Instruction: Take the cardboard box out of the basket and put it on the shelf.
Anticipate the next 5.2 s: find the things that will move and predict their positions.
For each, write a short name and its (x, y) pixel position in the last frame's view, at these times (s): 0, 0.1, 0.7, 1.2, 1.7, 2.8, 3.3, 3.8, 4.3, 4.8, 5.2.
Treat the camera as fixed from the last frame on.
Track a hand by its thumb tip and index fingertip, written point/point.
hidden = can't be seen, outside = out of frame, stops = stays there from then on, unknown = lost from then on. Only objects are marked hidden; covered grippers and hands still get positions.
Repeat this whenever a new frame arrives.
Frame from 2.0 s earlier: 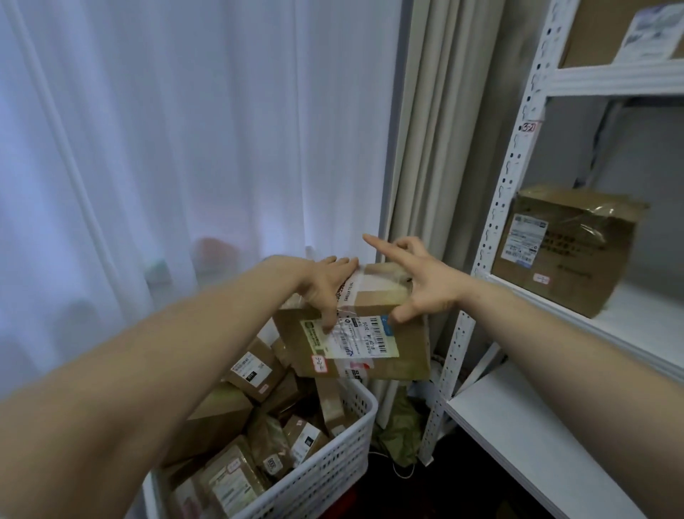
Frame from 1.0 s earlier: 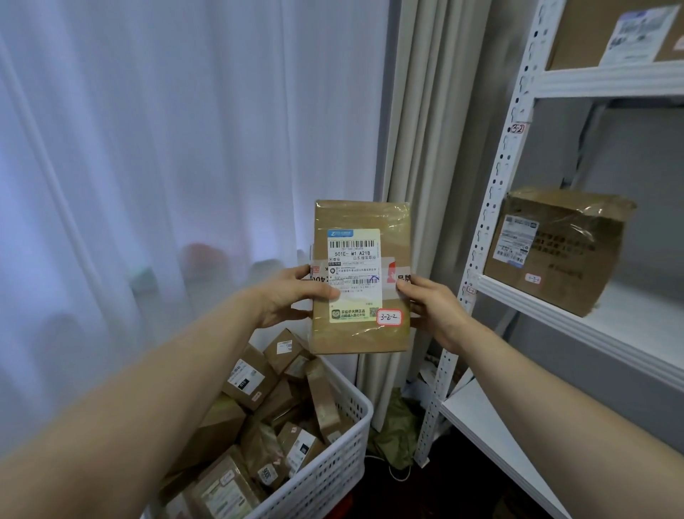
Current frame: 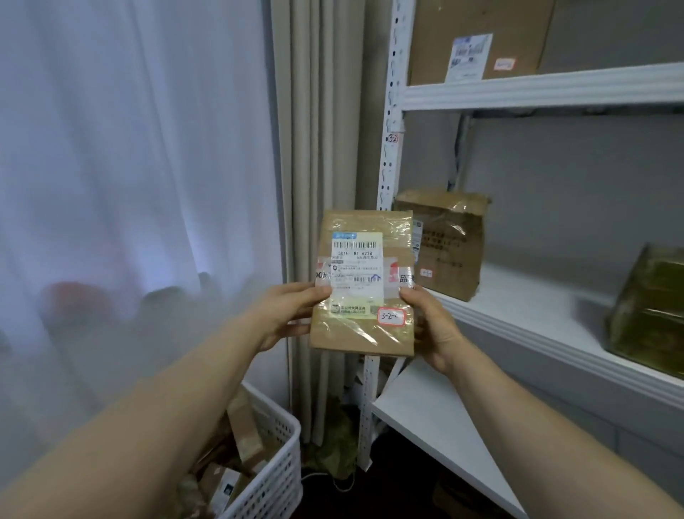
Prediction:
cardboard box with blue-topped label and white tape band: (364, 282) (387, 285) (525, 303) (552, 285) (538, 282) (525, 277) (519, 276) (518, 276) (504, 285) stops
left hand: (331, 289)/(330, 290) (356, 294)/(355, 294) (498, 306)/(496, 301) (515, 287)/(510, 276) (499, 288)/(499, 274) (492, 228)/(488, 189) (486, 218)/(481, 195) (484, 220)/(481, 197) (474, 229)/(468, 198) (332, 391)/(321, 380) (183, 478)/(171, 481)
right hand: (395, 293)/(391, 288) (421, 293)/(415, 290) (572, 320)/(561, 308) (580, 299)/(585, 283) (564, 295)/(567, 279) (533, 304)/(555, 281) (523, 304)/(550, 281) (523, 302)/(550, 282) (531, 307)/(566, 297) (375, 374)/(375, 357) (244, 423)/(248, 404)

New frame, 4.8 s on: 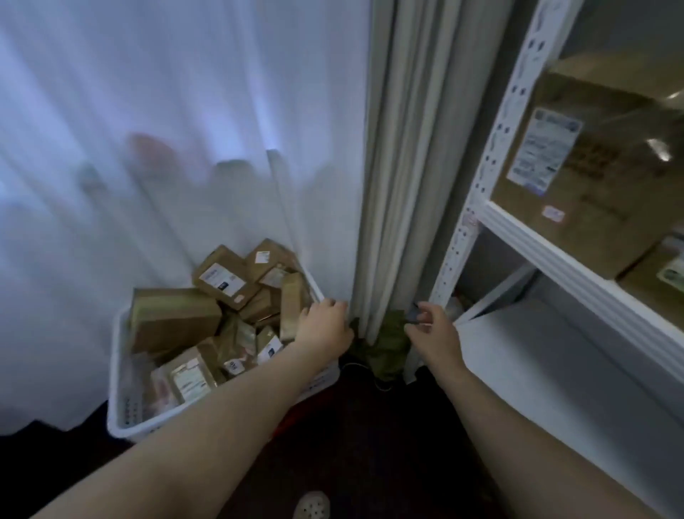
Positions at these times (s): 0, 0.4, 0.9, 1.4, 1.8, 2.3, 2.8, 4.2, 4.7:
tall narrow cardboard box with yellow-white label: (293, 305) (293, 305) (287, 304) (287, 305) (230, 275) (188, 260) (194, 248) (517, 420) outside
left hand: (348, 325)/(344, 307) (201, 342)/(196, 339) (201, 313)/(201, 307) (221, 319)/(219, 313) (207, 282)/(212, 292) (168, 265)/(180, 277) (168, 259)/(178, 263) (459, 450)/(471, 414) outside
right hand: (407, 326)/(418, 305) (262, 317)/(276, 300) (274, 310)/(301, 302) (276, 309)/(302, 298) (240, 278)/(243, 274) (212, 260)/(219, 265) (220, 255)/(218, 252) (561, 503)/(556, 476) outside

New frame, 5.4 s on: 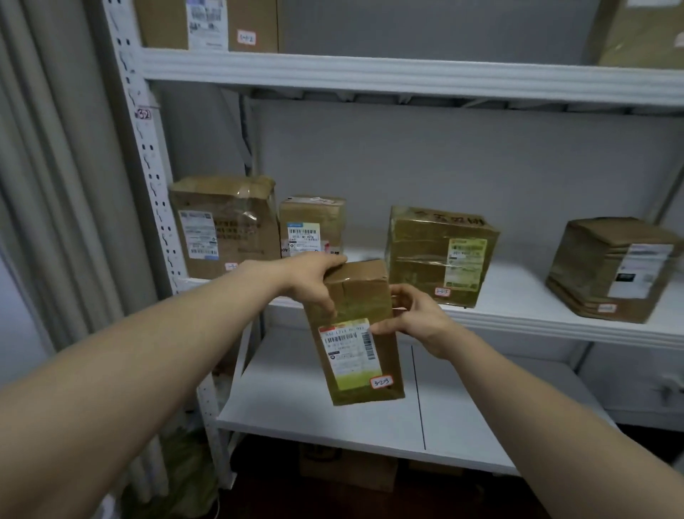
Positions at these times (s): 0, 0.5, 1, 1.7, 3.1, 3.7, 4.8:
tall narrow cardboard box with yellow-white label: (355, 334) (378, 239) (383, 228) (375, 239) (367, 242) (365, 240) hidden
wide box wrapped in yellow-green tape: (440, 256) (448, 254) (460, 253) (464, 247) (464, 247) (464, 247) hidden
left hand: (339, 313)/(347, 259) (367, 224)/(376, 188) (374, 208)/(384, 182) (368, 218)/(376, 201) (345, 222)/(356, 184) (326, 218)/(338, 207) (107, 482)/(83, 457)
right hand: (369, 330)/(379, 294) (438, 234)/(436, 205) (460, 238)/(447, 212) (385, 220)/(390, 186) (376, 226)/(377, 192) (373, 226)/(375, 193) (152, 426)/(133, 379)

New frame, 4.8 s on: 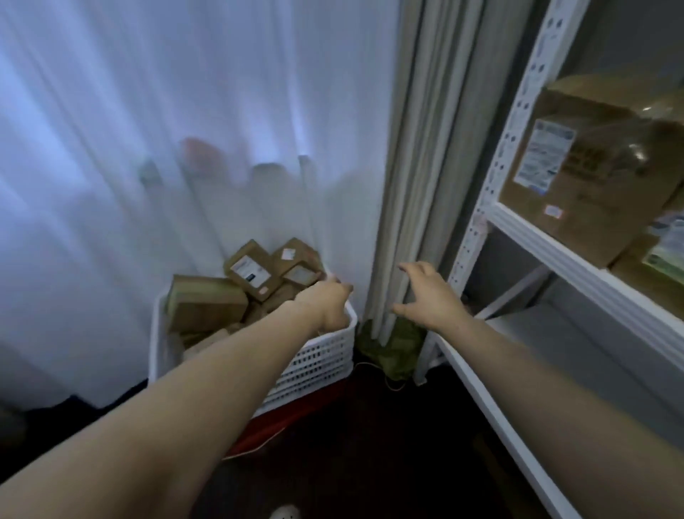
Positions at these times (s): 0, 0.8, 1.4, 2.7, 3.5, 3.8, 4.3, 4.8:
small cardboard box with red-topped label, tagged 3-1-1: (298, 262) (298, 262) (288, 266) (248, 216) (290, 200) (315, 204) (364, 228) (407, 262)
left hand: (349, 314)/(349, 287) (202, 288)/(202, 283) (244, 267)/(241, 264) (192, 209)/(211, 220) (232, 196)/(248, 202) (256, 200)/(269, 202) (312, 216)/(321, 200) (376, 235)/(395, 222)
right hand: (388, 304)/(399, 260) (265, 283)/(267, 261) (296, 270)/(279, 242) (247, 204)/(257, 207) (292, 184)/(301, 188) (315, 189)/(326, 192) (364, 209)/(377, 205) (416, 239)/(436, 240)

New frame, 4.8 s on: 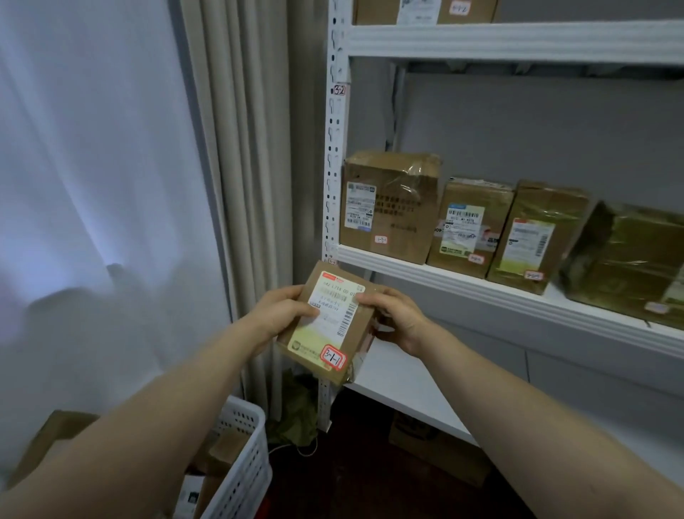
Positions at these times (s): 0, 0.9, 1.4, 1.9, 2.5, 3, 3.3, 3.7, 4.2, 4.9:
small cardboard box with red-topped label, tagged 3-1-1: (330, 322) (341, 318) (340, 310) (357, 276) (380, 155) (414, 102) (424, 88) (426, 77) outside outside
large flat cardboard box tagged 3-1-2: (425, 12) (425, 12) (425, 12) (425, 12) (425, 12) (425, 12) (425, 12) (425, 12) (425, 12) outside
left hand: (316, 312)/(318, 294) (322, 311)/(330, 292) (323, 304)/(330, 285) (343, 273)/(343, 252) (382, 146)/(353, 130) (451, 124)/(363, 44) (463, 94)/(358, 44) (467, 84)/(360, 29) outside outside
right hand: (352, 299)/(359, 293) (364, 291)/(368, 288) (364, 282)/(370, 282) (379, 246)/(386, 242) (406, 109)/(411, 114) (441, 55)/(451, 60) (455, 53)/(447, 59) (461, 36)/(453, 52) outside outside

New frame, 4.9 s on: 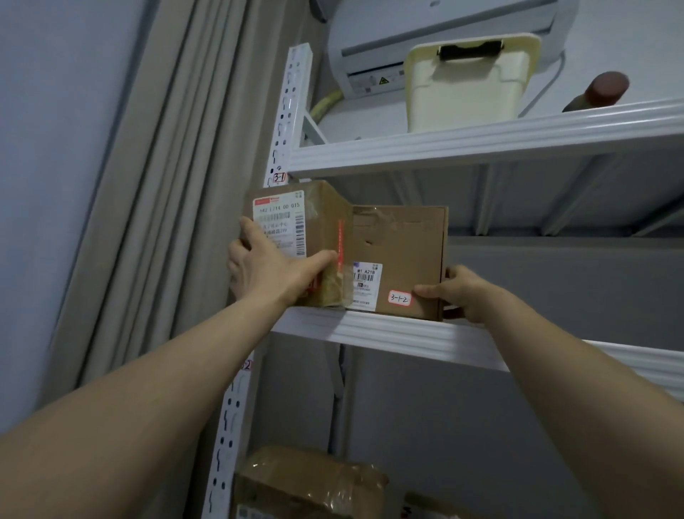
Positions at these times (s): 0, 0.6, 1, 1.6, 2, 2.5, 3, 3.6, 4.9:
small cardboard box with red-topped label, tagged 3-1-1: (299, 244) (349, 248) (320, 251) (326, 262) (320, 262) (308, 261) stops
large flat cardboard box tagged 3-1-2: (387, 262) (486, 266) (491, 269) (491, 269) (491, 269) (491, 269) (491, 269) (487, 265) (423, 263)
left hand: (334, 250)/(240, 209) (397, 254)/(293, 214) (364, 261)/(269, 220) (309, 298)/(301, 266) (288, 302)/(290, 268) (286, 300)/(280, 270) (295, 299)/(287, 264) (409, 288)/(384, 272) (371, 309)/(358, 292)
right hand: (412, 293)/(426, 283) (551, 286)/(591, 275) (450, 268)/(432, 249) (332, 287)/(356, 239) (327, 289)/(350, 258) (316, 288)/(337, 264) (324, 283)/(347, 259) (550, 279)/(627, 256) (465, 289)/(542, 257)

